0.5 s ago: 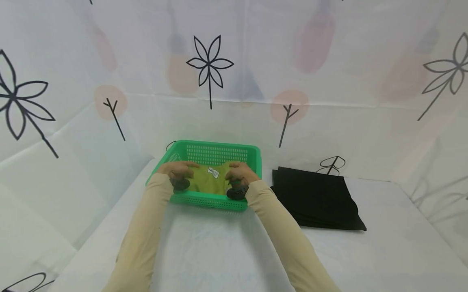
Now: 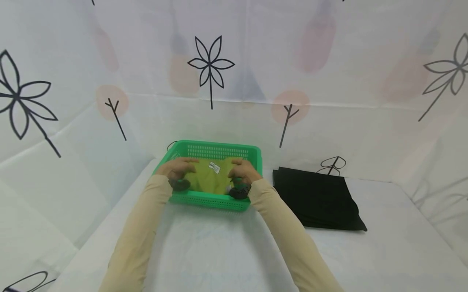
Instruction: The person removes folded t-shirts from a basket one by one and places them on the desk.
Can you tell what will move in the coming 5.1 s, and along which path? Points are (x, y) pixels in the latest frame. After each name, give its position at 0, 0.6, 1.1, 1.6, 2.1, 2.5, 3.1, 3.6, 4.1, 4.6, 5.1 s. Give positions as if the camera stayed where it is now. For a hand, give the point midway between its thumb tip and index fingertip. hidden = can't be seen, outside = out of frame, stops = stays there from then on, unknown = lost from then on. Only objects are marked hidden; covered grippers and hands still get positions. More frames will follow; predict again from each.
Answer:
folded lime green t-shirt: (212, 176) (212, 172) (212, 168) (213, 165) (215, 163) (219, 163) (229, 163) (242, 168) (255, 177) (269, 186) (285, 203)
left hand: (203, 166) (201, 162) (201, 159) (200, 156) (201, 155) (203, 154) (211, 155) (221, 159) (230, 168) (241, 178) (255, 193)
right hand: (236, 168) (239, 163) (242, 160) (242, 155) (246, 154) (251, 153) (265, 153) (280, 160) (294, 168) (309, 179) (326, 195)

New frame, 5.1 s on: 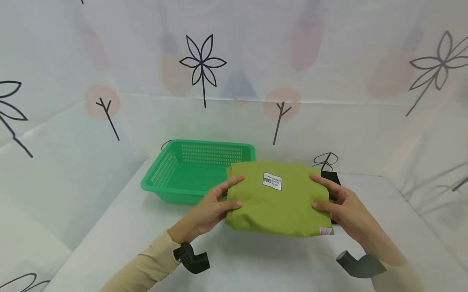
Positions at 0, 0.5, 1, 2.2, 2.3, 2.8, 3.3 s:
folded lime green t-shirt: (279, 199) (294, 216) (306, 230) (321, 251) (322, 253) stops
left hand: (249, 190) (263, 206) (275, 221) (294, 243) (295, 246) (296, 250) (288, 251)
right hand: (318, 190) (335, 209) (347, 224) (358, 240) (359, 242) (360, 247) (361, 252)

